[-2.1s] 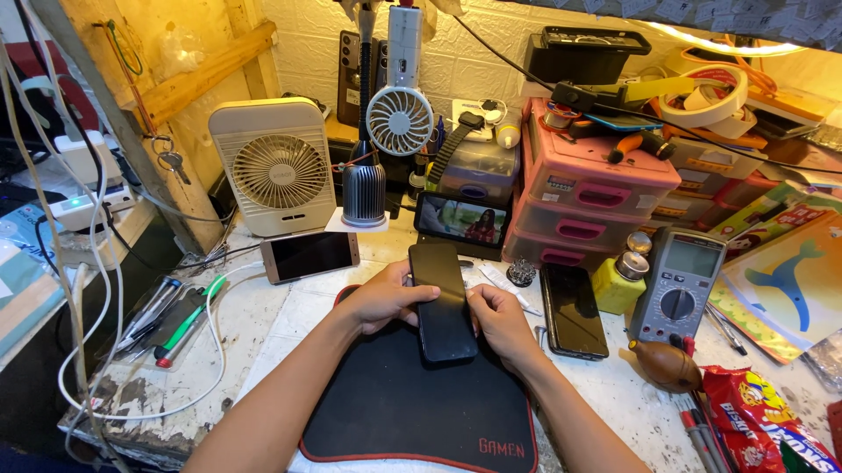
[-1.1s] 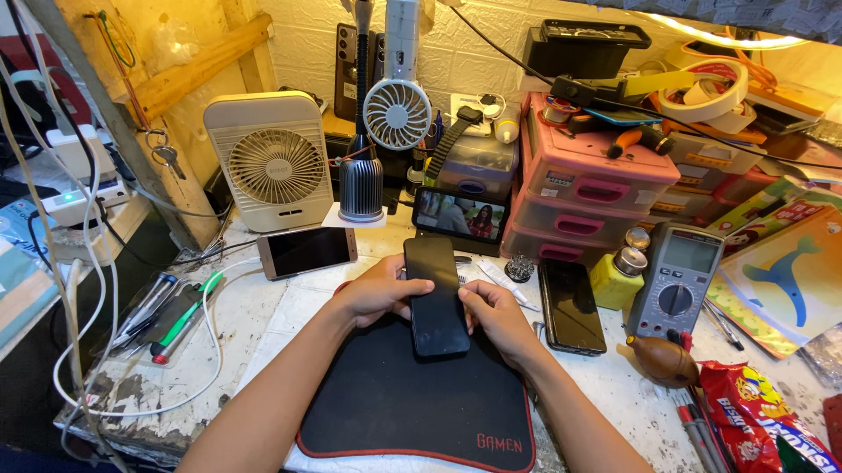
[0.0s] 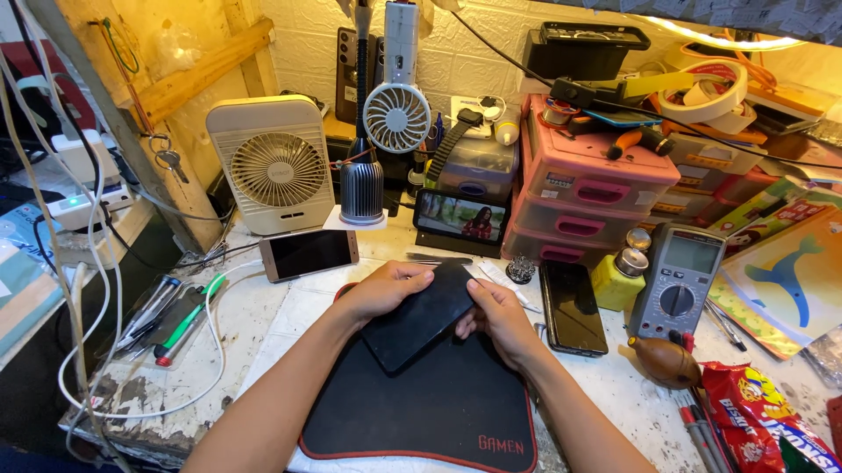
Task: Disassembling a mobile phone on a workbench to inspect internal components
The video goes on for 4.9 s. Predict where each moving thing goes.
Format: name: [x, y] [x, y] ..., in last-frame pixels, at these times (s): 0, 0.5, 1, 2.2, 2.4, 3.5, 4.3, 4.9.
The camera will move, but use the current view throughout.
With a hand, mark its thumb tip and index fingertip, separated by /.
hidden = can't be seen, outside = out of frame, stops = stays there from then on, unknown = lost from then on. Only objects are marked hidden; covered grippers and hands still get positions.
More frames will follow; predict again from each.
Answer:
black smartphone with smudged screen: [418, 318] [415, 345] [439, 337] [622, 425] [624, 415] hidden [634, 412] [634, 412]
glossy black smartphone: [572, 306] [572, 306] [572, 306] [572, 306] [572, 306] [565, 304] [546, 286] [429, 281]
left hand: [435, 274]/[448, 272] [446, 285]/[445, 315] [445, 277]/[439, 307] [425, 268]/[435, 274] [424, 269]/[434, 276] [425, 284]/[432, 280] [437, 289]/[440, 292] [435, 264]/[427, 255]
right hand: [469, 286]/[454, 296] [456, 297]/[451, 317] [462, 289]/[458, 291] [598, 425]/[635, 381] [597, 411]/[632, 373] [539, 306]/[570, 283] [528, 308]/[556, 271] [444, 299]/[435, 273]

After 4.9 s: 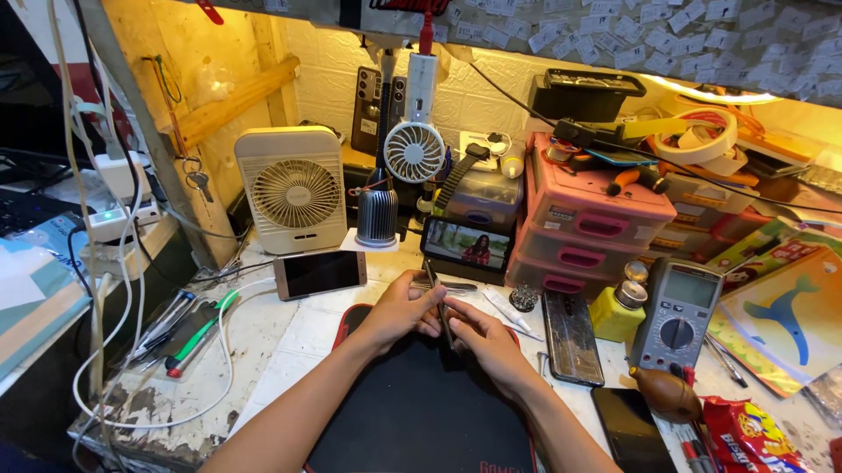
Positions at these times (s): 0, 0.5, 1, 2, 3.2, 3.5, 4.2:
glossy black smartphone: [438, 304] [442, 296] [425, 298] [446, 293] [401, 276] [397, 282] [403, 283]
left hand: [444, 287]/[436, 278] [426, 286]/[435, 274] [416, 272]/[423, 273] [395, 250]/[430, 267] [412, 257]/[403, 254] [404, 252]/[392, 251] [412, 254]/[391, 247]
right hand: [451, 321]/[443, 296] [469, 313]/[472, 283] [438, 333]/[439, 298] [494, 298]/[489, 292] [434, 350]/[432, 342] [443, 341]/[440, 339] [522, 286]/[524, 275]

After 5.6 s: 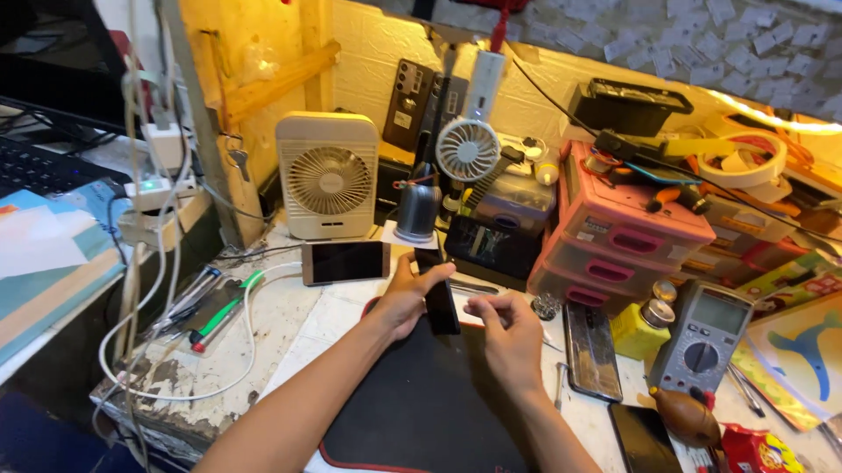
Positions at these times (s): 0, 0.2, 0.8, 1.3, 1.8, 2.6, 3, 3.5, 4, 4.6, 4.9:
thin metal SIM ejector pin: hidden hidden [483, 308] [482, 308] [480, 309] [482, 305] [482, 303] [479, 300] [508, 276] hidden hidden
left hand: [451, 266]/[431, 257] [449, 258]/[425, 256] [449, 259]/[420, 250] [453, 261]/[423, 250] [459, 262]/[422, 247] [450, 252]/[419, 252] [445, 250]/[419, 254] [442, 249]/[418, 250] [435, 251]/[416, 252] [446, 250]/[421, 249] [442, 245]/[417, 244]
right hand: [478, 301]/[477, 307] [483, 300]/[483, 305] [488, 297]/[490, 304] [487, 298]/[489, 304] [483, 304]/[486, 312] [481, 296]/[485, 305] [480, 297]/[485, 305] [476, 301]/[482, 308] [509, 282]/[500, 297] [528, 279]/[533, 284] [519, 273]/[526, 275]

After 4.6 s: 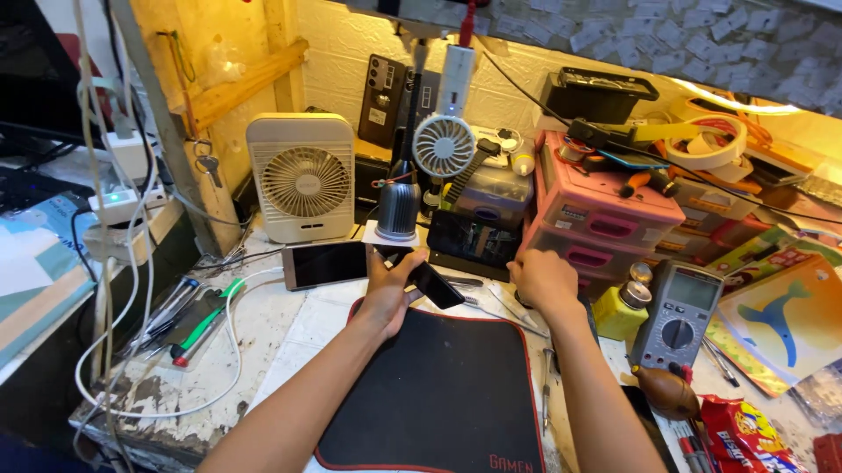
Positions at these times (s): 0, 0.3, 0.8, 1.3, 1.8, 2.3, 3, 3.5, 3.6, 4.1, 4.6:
glossy black smartphone: [424, 277] [420, 272] [422, 275] [420, 277] [419, 287] [424, 289] [421, 289] [406, 280] [407, 278] [411, 280] [420, 284]
left hand: [428, 243]/[403, 244] [425, 238]/[400, 238] [427, 240]/[402, 240] [429, 243]/[403, 244] [445, 275]/[402, 250] [455, 287]/[411, 251] [447, 281]/[403, 246] [431, 267]/[385, 248] [433, 266]/[387, 247] [435, 260]/[399, 248] [438, 263]/[418, 253]
right hand: [511, 267]/[516, 272] [502, 261]/[508, 263] [506, 266]/[513, 270] [497, 269]/[510, 258] [440, 327]/[434, 336] [439, 335]/[440, 336] [453, 338]/[453, 343] [454, 318]/[450, 322] [459, 313]/[455, 315] [459, 309]/[450, 308] [442, 322]/[430, 328]

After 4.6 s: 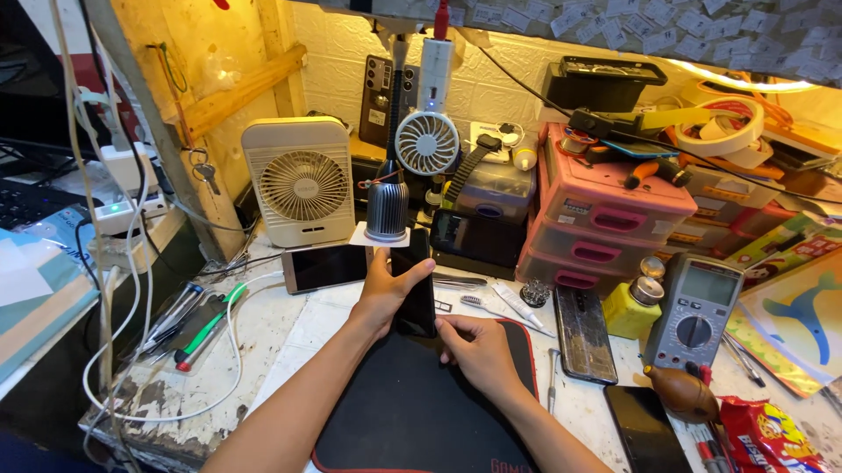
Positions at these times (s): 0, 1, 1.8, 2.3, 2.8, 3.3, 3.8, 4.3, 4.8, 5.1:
glossy black smartphone: [414, 284] [416, 290] [416, 292] [420, 297] [429, 312] [435, 322] [437, 328] [445, 336] [442, 340] [429, 331]
left hand: [431, 262]/[412, 252] [438, 267]/[419, 263] [437, 265]/[421, 265] [447, 272]/[431, 269] [454, 275]/[436, 283] [465, 290]/[439, 299] [469, 296]/[452, 297] [477, 305]/[469, 304] [477, 312]/[469, 307] [472, 308]/[447, 304]
right hand: [439, 321]/[427, 328] [442, 322]/[433, 339] [437, 324]/[443, 354] [440, 319]/[450, 359] [447, 318]/[441, 366] [462, 307]/[448, 353] [472, 307]/[465, 328] [483, 315]/[473, 286] [488, 310]/[472, 293] [479, 310]/[467, 284]

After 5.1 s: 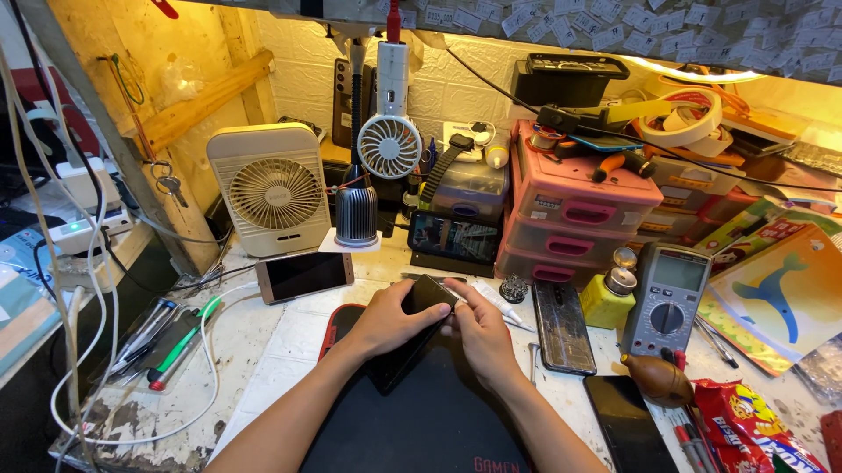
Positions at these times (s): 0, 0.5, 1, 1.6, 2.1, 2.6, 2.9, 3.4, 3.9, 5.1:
glossy black smartphone: [410, 332] [411, 336] [410, 335] [412, 332] [416, 333] [418, 333] [418, 330] [424, 330] [417, 291] [409, 290]
left hand: [451, 307]/[427, 305] [453, 313]/[425, 309] [451, 321]/[419, 311] [451, 301]/[423, 305] [453, 303]/[422, 306] [457, 320]/[420, 308] [454, 321]/[417, 303] [448, 323]/[443, 284] [421, 274]/[396, 258] [413, 267]/[402, 266]
right hand: [460, 308]/[447, 283] [457, 308]/[440, 293] [452, 319]/[434, 299] [453, 308]/[445, 284] [461, 307]/[453, 286] [461, 306]/[451, 288] [462, 307]/[451, 289] [449, 313]/[440, 306] [427, 319]/[436, 294] [431, 323]/[428, 289]

